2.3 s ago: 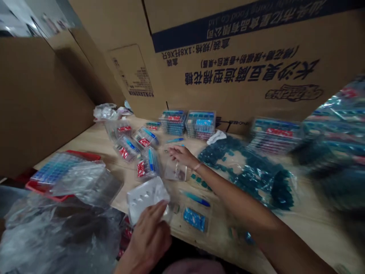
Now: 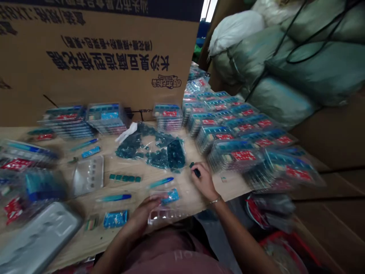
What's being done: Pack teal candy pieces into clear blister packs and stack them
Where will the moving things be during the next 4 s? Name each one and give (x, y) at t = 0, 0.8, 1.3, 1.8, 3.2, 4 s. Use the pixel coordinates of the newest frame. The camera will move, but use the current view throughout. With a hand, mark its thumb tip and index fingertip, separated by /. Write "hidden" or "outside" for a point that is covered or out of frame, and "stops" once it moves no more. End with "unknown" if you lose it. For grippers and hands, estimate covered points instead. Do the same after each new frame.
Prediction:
clear blister pack with blue sachet: (165, 199) (170, 203) (167, 203) (166, 204) (165, 205) (162, 208)
teal candy piece: (197, 173) (182, 193) (171, 200) (170, 195) (163, 200) (165, 214)
left hand: (161, 200)/(165, 197) (171, 200)/(164, 186) (170, 199)/(167, 190) (171, 200)/(166, 188) (168, 201)/(166, 193) (162, 197)/(161, 193)
right hand: (193, 172)/(190, 171) (185, 191)/(183, 188) (177, 202)/(169, 202) (173, 197)/(168, 197) (167, 202)/(166, 203) (169, 217)/(165, 218)

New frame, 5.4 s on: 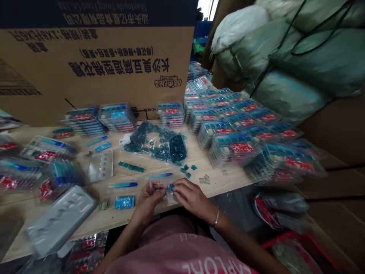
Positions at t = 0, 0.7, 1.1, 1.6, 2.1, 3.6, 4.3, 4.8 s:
clear blister pack with blue sachet: (164, 190) (162, 189) (163, 189) (162, 192) (164, 186) (165, 183) stops
teal candy piece: (171, 187) (161, 190) (161, 190) hidden hidden hidden hidden hidden
teal candy piece: hidden hidden hidden (201, 167) (185, 191) (171, 199) (175, 202) (176, 205)
left hand: (168, 189)/(161, 181) (161, 187)/(157, 182) (161, 187)/(159, 182) (152, 210)/(152, 203) (161, 205)/(147, 189) (170, 202)/(172, 198) (172, 205)/(172, 205) (173, 206)/(176, 203)
right hand: (176, 192)/(170, 192) (193, 169)/(190, 168) (198, 166)/(197, 166) (200, 169)/(197, 166) (186, 193)/(188, 192) (174, 201)/(172, 200) (176, 207)/(179, 207) (183, 196)/(180, 198)

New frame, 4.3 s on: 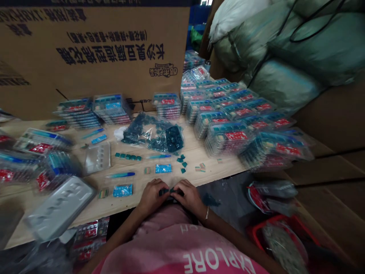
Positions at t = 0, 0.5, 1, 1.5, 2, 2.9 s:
teal candy piece: (183, 170) (183, 170) (182, 174) (148, 201) hidden hidden
left hand: (168, 193)/(169, 193) (170, 194)/(172, 191) (145, 201)/(149, 196) (149, 206)/(149, 206) (139, 205)/(145, 203) (144, 208)/(150, 201)
right hand: (172, 194)/(175, 194) (179, 184)/(176, 186) (182, 178)/(180, 180) (150, 205)/(151, 201) (141, 202)/(143, 203) (179, 198)/(169, 193)

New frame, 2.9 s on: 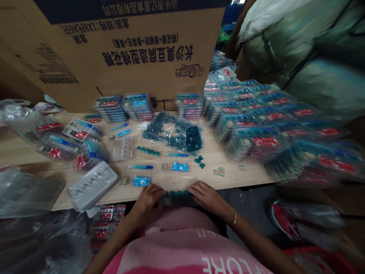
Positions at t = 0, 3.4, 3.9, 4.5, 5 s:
clear blister pack with blue sachet: (178, 174) (334, 140) (355, 149) stops
clear blister pack with blue sachet: (139, 179) hidden hidden (157, 178) (176, 169)
teal candy piece: hidden hidden hidden (204, 164) (192, 172)
right hand: (194, 196)/(185, 190) (354, 137)/(339, 132) (303, 138)/(304, 129) (237, 166)/(231, 166) (194, 175)/(194, 173)

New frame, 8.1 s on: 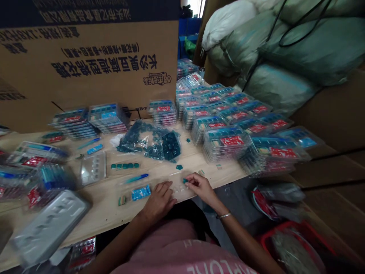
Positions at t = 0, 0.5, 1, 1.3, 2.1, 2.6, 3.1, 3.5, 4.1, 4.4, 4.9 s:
teal candy piece: (185, 180) (178, 187) (175, 186) stops
teal candy piece: (188, 140) (188, 140) (186, 140) (189, 150) (180, 184) stops
teal candy piece: (179, 167) (179, 167) (179, 167) (179, 167) (178, 166) (173, 175) (169, 189) (171, 204) (166, 189) stops
teal candy piece: hidden hidden hidden hidden hidden hidden hidden hidden hidden (170, 149) (160, 171)
left hand: (172, 197)/(173, 195) (169, 196)/(170, 196) (167, 194)/(174, 187) (170, 195)/(174, 183) (169, 196)/(173, 185) (171, 180)/(172, 175) (171, 191)/(168, 185) (171, 203)/(168, 199) (164, 198)/(167, 201) (167, 194)/(171, 188) (162, 172)/(159, 171)
right hand: (185, 183)/(185, 180) (179, 188)/(176, 190) (188, 148)/(181, 143) (188, 154)/(183, 152) (179, 174)/(176, 176) (174, 176)/(175, 175) (168, 188)/(172, 189) (172, 203)/(175, 202) (169, 179)/(168, 181) (174, 152)/(170, 154) (162, 172)/(163, 169)

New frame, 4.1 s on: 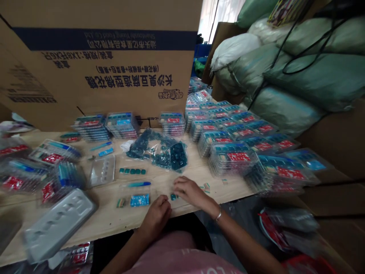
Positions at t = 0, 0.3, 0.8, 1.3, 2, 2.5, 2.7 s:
teal candy piece: hidden (178, 158) (168, 178) (168, 185) (169, 223) (169, 221) (163, 220)
left hand: (169, 206)/(172, 210) (172, 203)/(176, 197) (171, 180)/(167, 179) (170, 190)/(166, 187) (164, 230)/(161, 225) (168, 224)/(168, 222) (168, 225)/(169, 226)
right hand: (175, 188)/(175, 190) (181, 161)/(177, 162) (170, 179)/(171, 177) (170, 181)/(172, 179) (177, 219)/(178, 221) (169, 224)/(171, 223) (169, 227)/(165, 223)

